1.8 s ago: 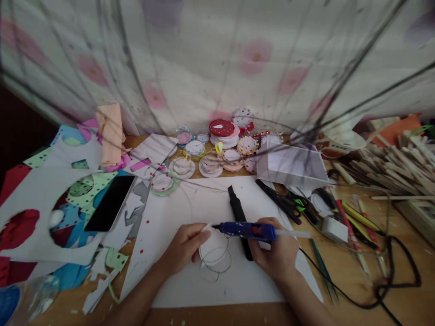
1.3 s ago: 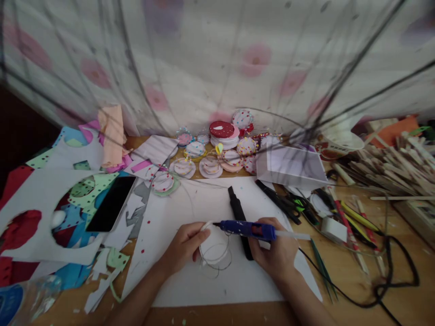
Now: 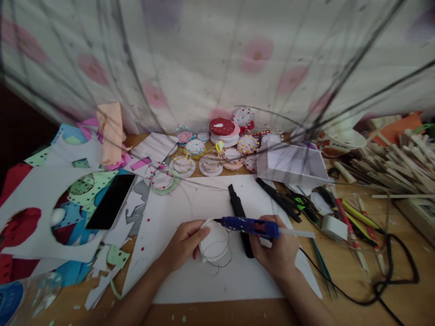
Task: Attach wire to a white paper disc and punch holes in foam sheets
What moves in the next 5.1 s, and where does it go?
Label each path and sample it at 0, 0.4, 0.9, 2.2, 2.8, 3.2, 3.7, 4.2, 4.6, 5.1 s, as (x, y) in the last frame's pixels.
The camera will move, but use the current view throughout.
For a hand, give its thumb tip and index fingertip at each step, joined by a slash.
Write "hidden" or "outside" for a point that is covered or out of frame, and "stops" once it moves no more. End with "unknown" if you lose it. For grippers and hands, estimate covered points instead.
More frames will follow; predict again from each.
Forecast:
white paper disc with wire: (214, 240) (214, 241) (214, 237) (207, 226) (200, 218) (207, 221) (211, 229) (205, 237) (204, 238) (205, 243)
blue hot glue gun: (253, 226) (257, 228) (253, 225) hidden (386, 286) stops
left hand: (211, 228)/(205, 244) (210, 228)/(203, 244) (209, 228)/(203, 244) (196, 221)/(195, 237) (190, 217)/(192, 231) (199, 226)/(204, 241) (204, 255)/(210, 215) (205, 269)/(205, 211) (202, 268)/(206, 213) (206, 281)/(206, 216)

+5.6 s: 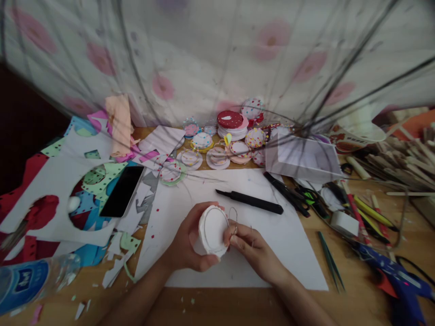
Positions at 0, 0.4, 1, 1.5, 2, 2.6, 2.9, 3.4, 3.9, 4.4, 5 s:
white paper disc with wire: (214, 231) (210, 222) (218, 227) (219, 230) (220, 231) (221, 231) (222, 232) (221, 232) (217, 225) (214, 221) (221, 232)
left hand: (217, 263)/(215, 206) (216, 239)/(210, 201) (224, 256)/(217, 207) (224, 270)/(217, 207) (224, 274)/(218, 209) (224, 273)/(218, 208) (224, 273)/(219, 210) (227, 272)/(219, 209) (221, 260)/(216, 204) (202, 225)/(215, 219) (192, 201)/(197, 216)
right hand: (230, 236)/(228, 248) (234, 235)/(238, 235) (235, 247)/(223, 239) (241, 252)/(223, 242) (240, 254)/(222, 246) (240, 255)/(226, 249) (241, 253)/(226, 250) (238, 253)/(224, 249) (242, 257)/(230, 242) (236, 230)/(235, 252) (234, 228)/(249, 244)

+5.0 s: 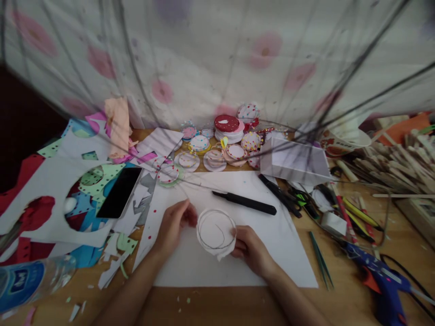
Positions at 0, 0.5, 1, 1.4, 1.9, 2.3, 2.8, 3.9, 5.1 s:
white paper disc with wire: (216, 232) (209, 257) (212, 262) (209, 260) (209, 257) (209, 256) (210, 261) (209, 258) (212, 260)
left hand: (189, 202)/(194, 216) (174, 251)/(181, 251) (205, 250)/(198, 255) (209, 244)/(196, 256) (210, 239)/(200, 253) (209, 235)/(198, 251) (219, 261)/(213, 262) (210, 247)/(209, 253) (208, 255)/(214, 256)
right hand: (229, 228)/(243, 243) (229, 240)/(247, 254) (224, 252)/(237, 264) (221, 248)/(229, 264) (221, 248)/(226, 265) (221, 248)/(227, 264) (221, 248)/(227, 264) (221, 248)/(226, 263) (223, 257)/(226, 267)

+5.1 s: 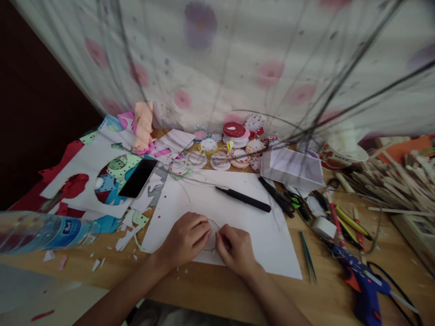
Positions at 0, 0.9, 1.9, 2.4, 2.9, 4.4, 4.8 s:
long black pointed tool: (245, 199) (245, 199) (245, 199) (245, 199) (241, 192) (261, 207) (259, 206)
left hand: (207, 230)/(211, 233) (210, 237)/(208, 216) (215, 242)/(213, 219) (211, 246)/(209, 212) (186, 250)/(187, 221) (196, 197)/(213, 192) (273, 167)/(275, 162)
right hand: (219, 236)/(220, 244) (221, 232)/(222, 241) (217, 232)/(216, 236) (227, 230)/(220, 233) (244, 200)/(245, 197) (268, 219)/(265, 199) (267, 222)/(258, 200)

